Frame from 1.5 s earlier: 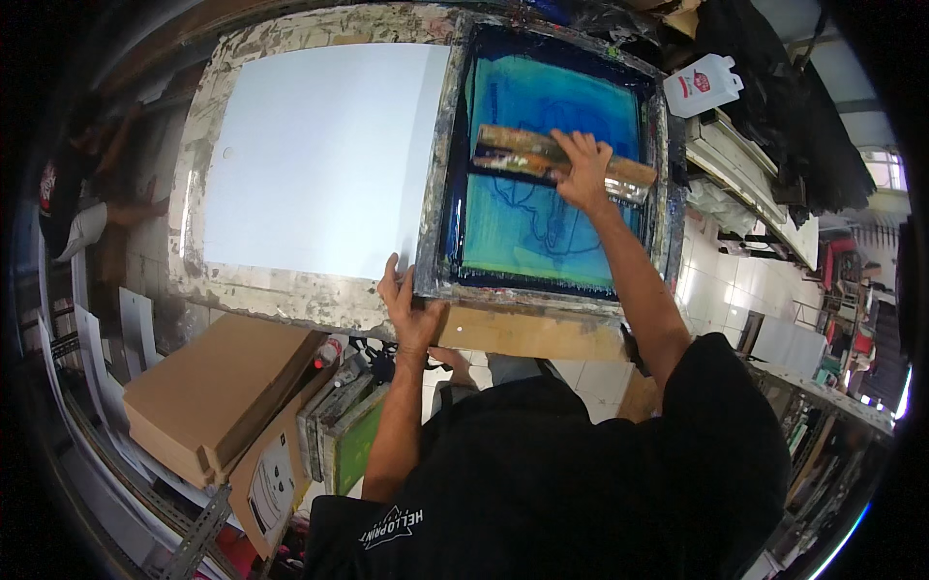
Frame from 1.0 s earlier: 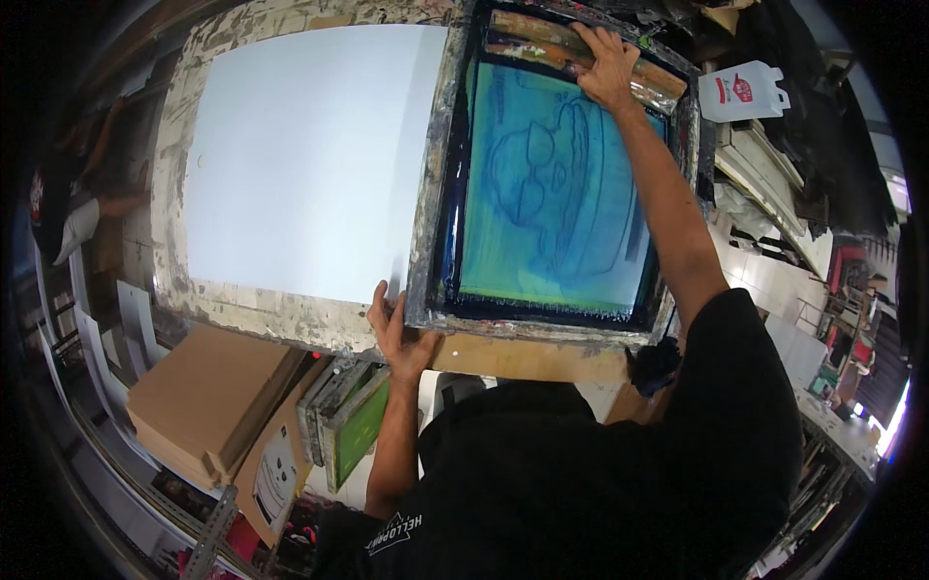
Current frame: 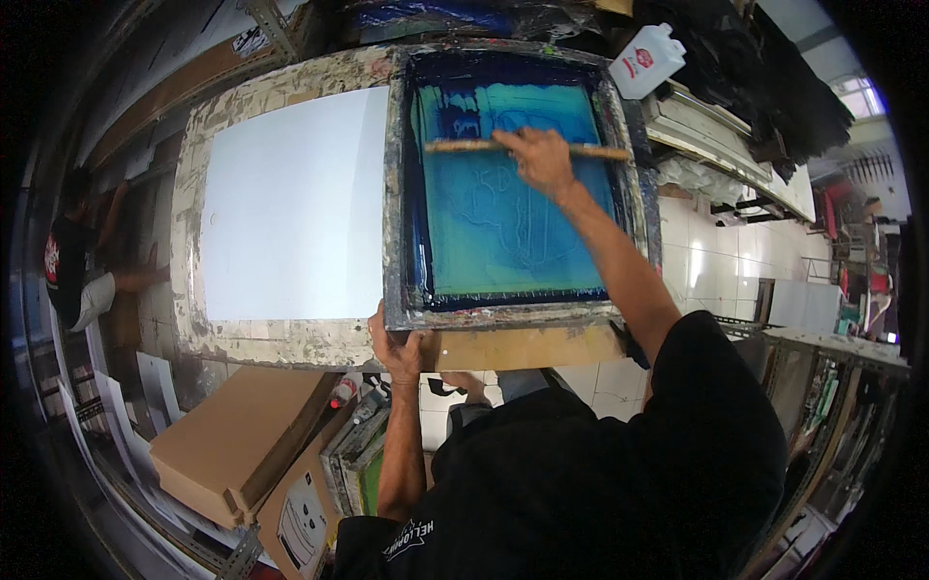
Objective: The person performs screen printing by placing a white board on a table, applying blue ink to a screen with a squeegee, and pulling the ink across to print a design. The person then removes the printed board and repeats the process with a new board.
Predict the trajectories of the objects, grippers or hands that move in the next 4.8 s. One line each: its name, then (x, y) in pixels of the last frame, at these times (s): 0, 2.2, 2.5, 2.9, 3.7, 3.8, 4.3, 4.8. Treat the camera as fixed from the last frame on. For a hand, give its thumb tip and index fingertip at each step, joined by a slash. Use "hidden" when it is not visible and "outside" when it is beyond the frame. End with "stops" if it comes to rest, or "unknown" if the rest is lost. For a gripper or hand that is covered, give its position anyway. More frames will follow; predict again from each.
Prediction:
wooden squeegee: (528, 148) hidden outside outside outside outside outside (803, 16)
blue-inked screen printing frame: (515, 188) hidden (564, 11) (540, 5) (547, 8) outside outside outside
white board with brown back: hidden (237, 425) (228, 417) (195, 443) (311, 294) (343, 286) (393, 236) (404, 199)
left hand: (414, 328)/(385, 301) (226, 454)/(218, 456) (221, 459)/(217, 458) (202, 500)/(194, 501) (513, 327)/(514, 285) (558, 349)/(554, 298) (411, 225)/(355, 184) (426, 177)/(376, 137)

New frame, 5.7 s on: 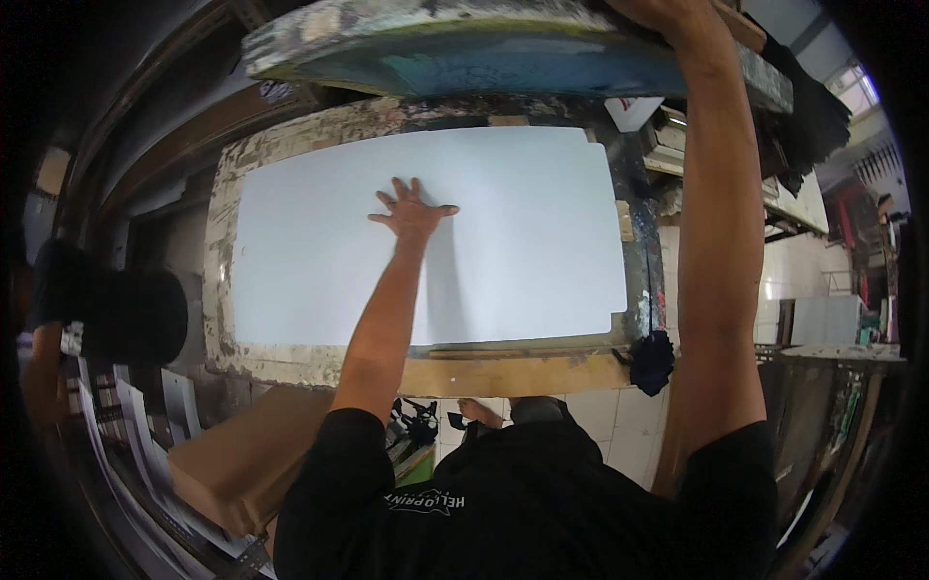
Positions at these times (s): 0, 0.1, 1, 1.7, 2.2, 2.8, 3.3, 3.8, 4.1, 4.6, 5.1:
wooden squeegee: (733, 22) (686, 13) (527, 227) (445, 227) (561, 214) (535, 298) (530, 248) (517, 153) (514, 112) (508, 122) (546, 254)
blue-inked screen printing frame: (515, 55) (512, 53) (510, 214) (519, 220) (512, 220) (512, 220) (511, 222) (513, 230) (511, 224) (513, 224) (524, 225)
white board with brown back: (428, 239) (426, 238) (323, 249) stops
left hand: (456, 213)/(411, 178) (458, 209)/(418, 176) (447, 347)/(400, 323) (451, 350)/(403, 324) (448, 346)/(403, 323) (443, 346)/(406, 323) (438, 354)/(406, 329) (440, 361)/(408, 335) (442, 362)/(407, 339) (441, 360)/(403, 339) (437, 343)/(387, 321)
right hand: outside outside (524, 221)/(533, 208) (435, 213)/(457, 187) (544, 197)/(557, 171) (529, 311)/(510, 272) (526, 261)/(514, 223) (510, 160)/(497, 127) (497, 121)/(487, 86) (496, 126)/(480, 109) (530, 263)/(510, 238)

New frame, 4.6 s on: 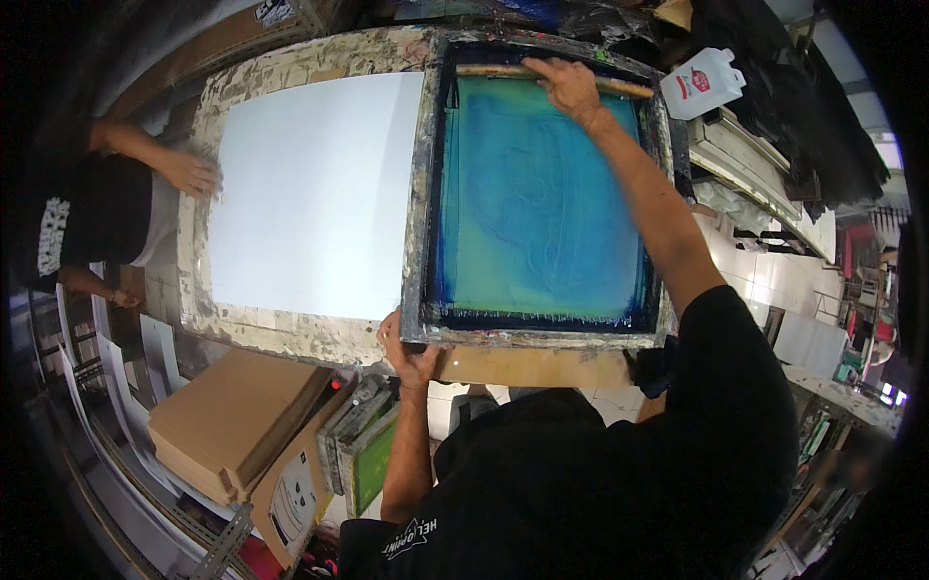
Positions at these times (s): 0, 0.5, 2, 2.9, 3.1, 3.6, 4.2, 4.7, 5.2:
wooden squeegee: (555, 78) (586, 249) outside outside outside hidden hidden hidden (839, 124)
blue-inked screen printing frame: (543, 196) (565, 209) (607, 35) (620, 18) (629, 36) (661, 47) (697, 40) (706, 55) (683, 95)
white board with brown back: hidden hidden (236, 388) (225, 353) (296, 331) (410, 282) (445, 194) (451, 197) (323, 202)
left hand: (443, 336)/(402, 309) (444, 325)/(390, 297) (223, 420)/(222, 419) (379, 418)/(361, 397) (513, 329)/(516, 289) (410, 253)/(347, 223) (454, 158)/(401, 115) (457, 158)/(406, 114) (480, 135)/(411, 93)
right hand: (539, 80)/(524, 57) (565, 254)/(550, 224) outside outside outside outside unknown

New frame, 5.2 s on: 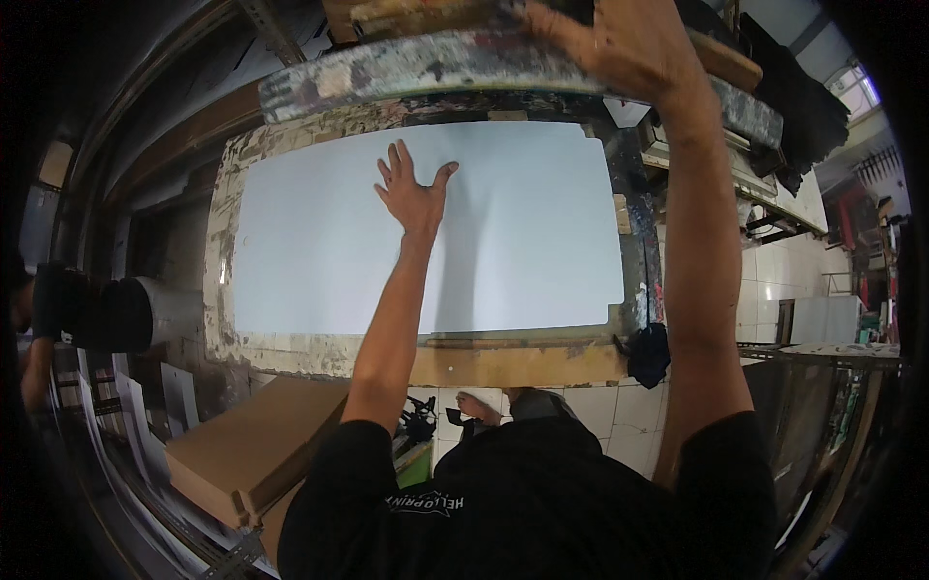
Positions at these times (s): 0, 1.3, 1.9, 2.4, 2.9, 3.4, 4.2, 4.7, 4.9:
wooden squeegee: (639, 32) (525, 213) (508, 112) (511, 115) (536, 228) (561, 234) hidden hidden hidden
blue-inked screen printing frame: (515, 75) (513, 214) (510, 219) (513, 217) (521, 219) (524, 206) (514, 67) (519, 54) (521, 50)
white board with brown back: hidden hidden hidden hidden hidden hidden (258, 444) (261, 432) (252, 420)
left hand: (450, 169)/(393, 141) (437, 349)/(406, 324) (437, 354)/(402, 332) (437, 353)/(400, 331) (427, 345)/(395, 320) (386, 276)/(336, 256) (230, 478)/(217, 491) (236, 449)/(228, 449) (230, 444)/(229, 443)
right hand: (513, 10)/(542, 15) (521, 227)/(507, 188) (491, 106)/(489, 87) (501, 120)/(482, 102) (528, 234)/(504, 215) (536, 264)/(531, 209) outside unknown

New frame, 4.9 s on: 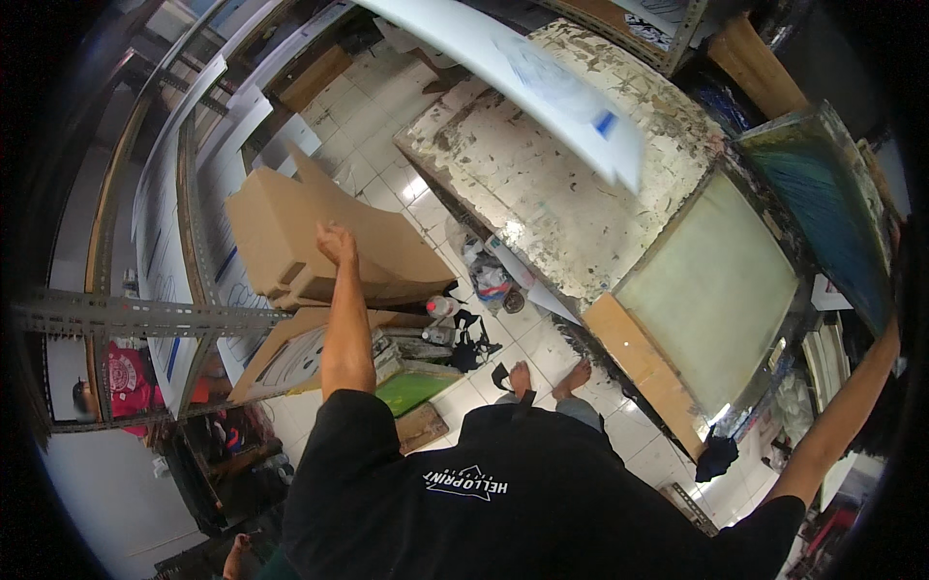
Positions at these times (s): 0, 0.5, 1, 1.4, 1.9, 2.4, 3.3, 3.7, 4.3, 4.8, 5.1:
wooden squeegee: hidden (886, 197) (882, 185) hidden hidden (867, 321) (754, 338) (775, 220) (726, 326) (702, 345) (715, 326)
blue-inked screen printing frame: (830, 209) (829, 202) (837, 208) (857, 224) (860, 224) (861, 229) (750, 285) (729, 284) stops
white board with brown back: (363, 225) (348, 159) (560, 200) (595, 243) (623, 242) (649, 241) (605, 161) stops
left hand: (333, 224)/(330, 223) (378, 270)/(361, 241) (673, 341)/(690, 309) (649, 263)/(638, 207) unknown

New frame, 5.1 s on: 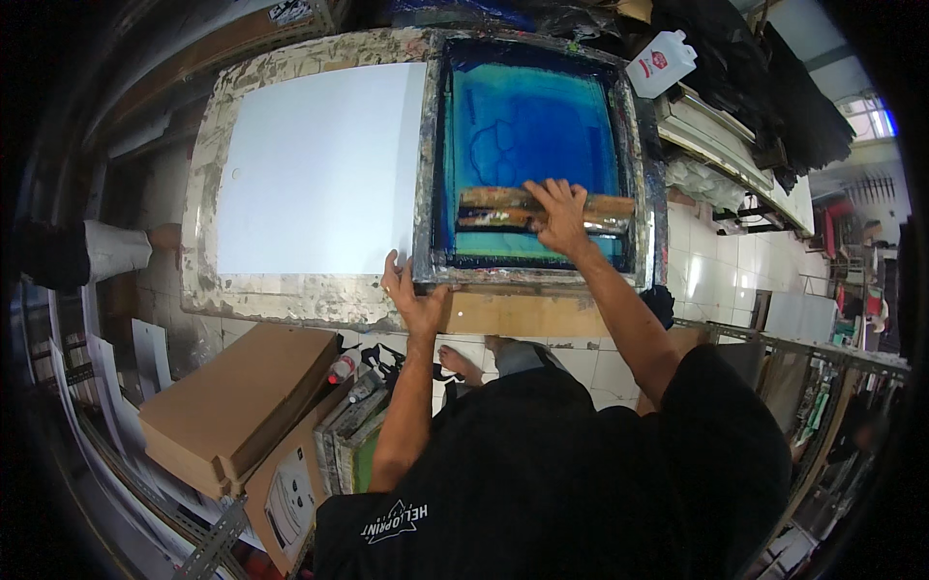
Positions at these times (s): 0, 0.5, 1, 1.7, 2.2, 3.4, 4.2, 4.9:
wooden squeegee: (544, 212) (539, 112) (535, 52) (552, 161) (619, 149) outside outside (771, 28)
blue-inked screen printing frame: (534, 159) (530, 162) (528, 165) (540, 164) (595, 131) (586, 9) (607, 20) (609, 14)
white board with brown back: hidden hidden hidden hidden hidden (238, 381) (178, 401) (330, 256)
left hand: (443, 286)/(413, 260) (447, 293)/(413, 264) (446, 293)/(408, 267) (439, 286)/(403, 258) (435, 190)/(343, 155) (218, 400)/(210, 399) (204, 454)/(193, 454) (496, 298)/(494, 257)
right hand: (538, 223)/(528, 183) (530, 120)/(522, 83) (513, 57)/(510, 29) (537, 164)/(522, 145) (573, 171)/(585, 112) outside outside outside

